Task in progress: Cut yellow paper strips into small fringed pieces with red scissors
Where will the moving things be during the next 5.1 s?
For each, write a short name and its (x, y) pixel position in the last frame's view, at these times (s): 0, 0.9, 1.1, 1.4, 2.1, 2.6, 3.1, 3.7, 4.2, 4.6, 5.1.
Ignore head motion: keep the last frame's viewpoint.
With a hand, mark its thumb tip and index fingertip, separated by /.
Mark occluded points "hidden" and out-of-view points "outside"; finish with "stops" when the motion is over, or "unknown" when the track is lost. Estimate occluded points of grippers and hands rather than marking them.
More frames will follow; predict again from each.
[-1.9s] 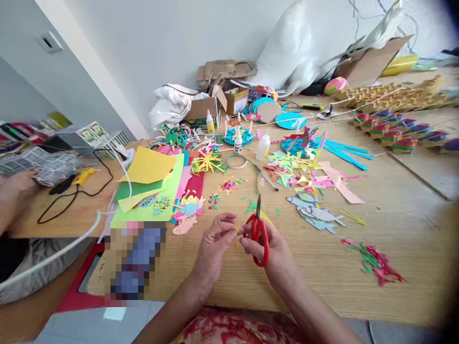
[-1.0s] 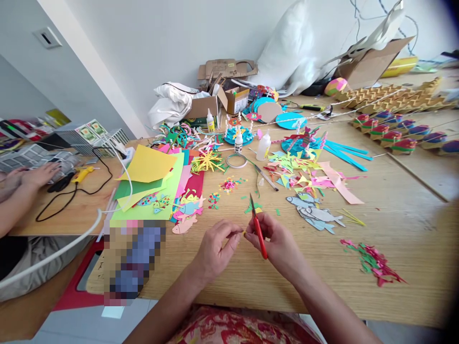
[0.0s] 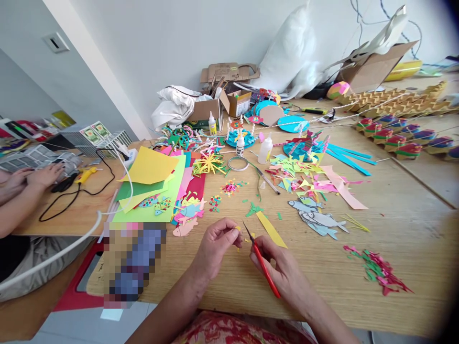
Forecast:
red scissors: (261, 260) (256, 261) (257, 262) (258, 266) (257, 265) (259, 266) (260, 274) (287, 266) (284, 245) (286, 249) (284, 240)
small yellow paper piece: (238, 227) (237, 229) (237, 229) (237, 233) (238, 232) (234, 236) hidden hidden hidden hidden hidden
left hand: (240, 232)/(240, 237) (243, 231)/(245, 236) (242, 232)/(245, 236) (240, 235)/(244, 239) (242, 235)/(246, 240) (236, 238)/(237, 245) (210, 201)/(210, 207) (219, 214)/(224, 216) (250, 237)/(254, 237) (251, 233)/(256, 237) (256, 230)/(253, 230)
right hand: (251, 250)/(258, 262) (248, 251)/(253, 265) (248, 253)/(252, 266) (248, 257)/(257, 273) (249, 255)/(253, 268) (251, 258)/(260, 274) (253, 267)/(264, 282) (276, 261)/(283, 270) (283, 248)/(281, 243) (284, 251)/(282, 250) (272, 241)/(273, 239)

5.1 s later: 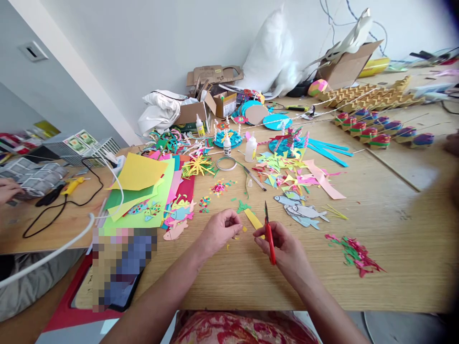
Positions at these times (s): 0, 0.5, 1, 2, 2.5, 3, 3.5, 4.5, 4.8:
red scissors: (269, 234) (258, 224) (249, 245) (246, 252) (246, 255) (247, 264) (233, 230) (245, 224) (242, 252)
small yellow paper piece: (245, 229) (240, 227) (229, 218) (232, 223) (230, 225) (218, 235) (226, 236) (230, 228) (224, 222)
left hand: (243, 227)/(240, 227) (236, 227)/(236, 222) (228, 219)/(228, 226) (231, 224)/(235, 229) (229, 225)/(231, 229) (219, 229)/(218, 236) (224, 240)/(227, 247) (229, 228)/(230, 237) (223, 224)/(223, 234)
right hand: (257, 237)/(259, 235) (240, 227)/(248, 227) (239, 239)/(244, 245) (237, 244)/(243, 255) (238, 247)/(246, 261) (236, 258)/(244, 269) (229, 235)/(232, 236) (234, 227)/(238, 227) (233, 247)/(239, 254)

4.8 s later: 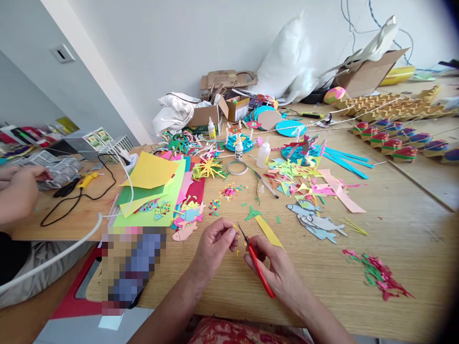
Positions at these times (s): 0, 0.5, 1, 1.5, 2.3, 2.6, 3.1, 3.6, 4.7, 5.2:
red scissors: (255, 260) (255, 262) (257, 263) (258, 266) (258, 266) (258, 267) (250, 240) (257, 231) (256, 261) (257, 264)
small yellow paper piece: (236, 227) (238, 230) (238, 231) (238, 233) (239, 232) (235, 232) (240, 238) (242, 239) (238, 231) (238, 233)
left hand: (237, 229)/(236, 239) (240, 233)/(240, 242) (239, 235)/(238, 240) (237, 234)/(237, 239) (239, 234)/(238, 239) (234, 231)/(234, 238) (237, 241)/(241, 246) (237, 241)/(242, 243) (240, 234)/(239, 240) (240, 236)/(239, 243)
right hand: (245, 253)/(251, 262) (246, 252)/(254, 264) (248, 255)/(258, 269) (248, 258)/(255, 271) (248, 256)/(258, 271) (247, 260)/(257, 274) (246, 238)/(245, 237) (246, 234)/(250, 234) (246, 254)/(251, 264) (247, 256)/(256, 269)

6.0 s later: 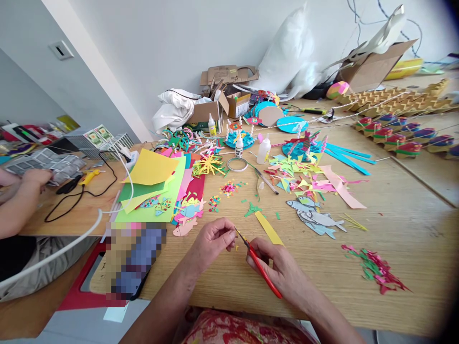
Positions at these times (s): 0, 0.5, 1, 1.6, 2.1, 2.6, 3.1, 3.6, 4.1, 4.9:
red scissors: (257, 261) (256, 261) (259, 264) (270, 276) (283, 272) (275, 232) (266, 223) (273, 216) (270, 217) (275, 221)
long yellow paper strip: (269, 228) (269, 228) (269, 228) (269, 228) (269, 228) (269, 228) (263, 220) (272, 232) (269, 236) (264, 236)
left hand: (237, 232)/(235, 238) (236, 236)/(233, 240) (228, 232)/(227, 238) (211, 199)/(212, 204) (213, 200)/(213, 204) (256, 234)/(265, 238) (244, 251)/(257, 256) (257, 233)/(259, 218) (257, 229)/(257, 216) (256, 232)/(253, 219)
right hand: (246, 254)/(255, 267) (247, 256)/(256, 268) (251, 258)/(262, 271) (262, 271)/(271, 285) (274, 268)/(280, 276) (278, 238)/(275, 226) (269, 226)/(268, 221) (273, 221)/(271, 217) (270, 224)/(270, 220) (267, 226)/(269, 221)

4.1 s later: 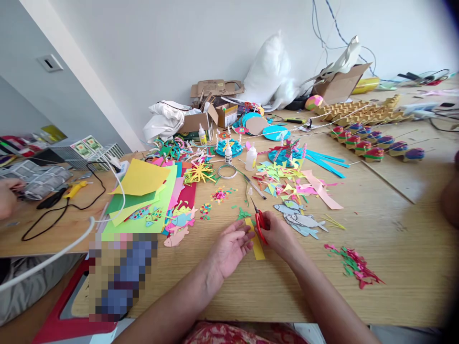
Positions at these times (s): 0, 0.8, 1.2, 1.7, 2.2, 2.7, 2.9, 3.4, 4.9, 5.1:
red scissors: (259, 222) (264, 225) (253, 226) (317, 223) (316, 228) (296, 219) (278, 216) (267, 240) (251, 264) (250, 263)
long yellow paper strip: (255, 240) (251, 240) (248, 242) (292, 235) (294, 243) (277, 236) (260, 227) (249, 235) (216, 210) (216, 211)
left hand: (246, 234)/(246, 221) (245, 237)/(243, 224) (247, 241)/(248, 223) (254, 247)/(265, 232) (270, 242)/(270, 223) (254, 224)/(264, 229) (256, 235)/(255, 236) (233, 220)/(245, 219) (230, 220)/(231, 226) (230, 221)/(232, 228)
right hand: (259, 228)/(259, 225) (256, 231)/(258, 226) (254, 231)/(254, 229) (298, 224)/(304, 222) (298, 229)/(303, 229) (279, 224)/(283, 220) (263, 222)/(271, 216) (250, 244)/(257, 242) (242, 252)/(249, 267) (241, 252)/(249, 267)

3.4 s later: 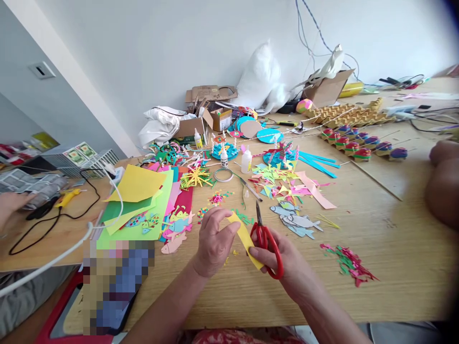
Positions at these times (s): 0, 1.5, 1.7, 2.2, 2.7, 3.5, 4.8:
red scissors: (264, 243) (249, 267) (248, 267) (248, 264) (250, 264) (252, 266) (255, 267)
long yellow paper strip: (245, 239) (215, 214) (216, 216) (217, 216) (219, 215) (225, 220) (232, 225)
left hand: (230, 224)/(241, 223) (227, 224)/(228, 230) (227, 225)/(229, 232) (228, 226)/(230, 230) (227, 222)/(229, 229) (232, 226)/(234, 233) (232, 224)/(234, 235)
right hand: (247, 247)/(254, 245) (240, 256)/(248, 271) (239, 256)/(247, 271) (239, 255)/(246, 270) (242, 256)/(249, 272) (242, 256)/(251, 272) (245, 257)/(255, 276)

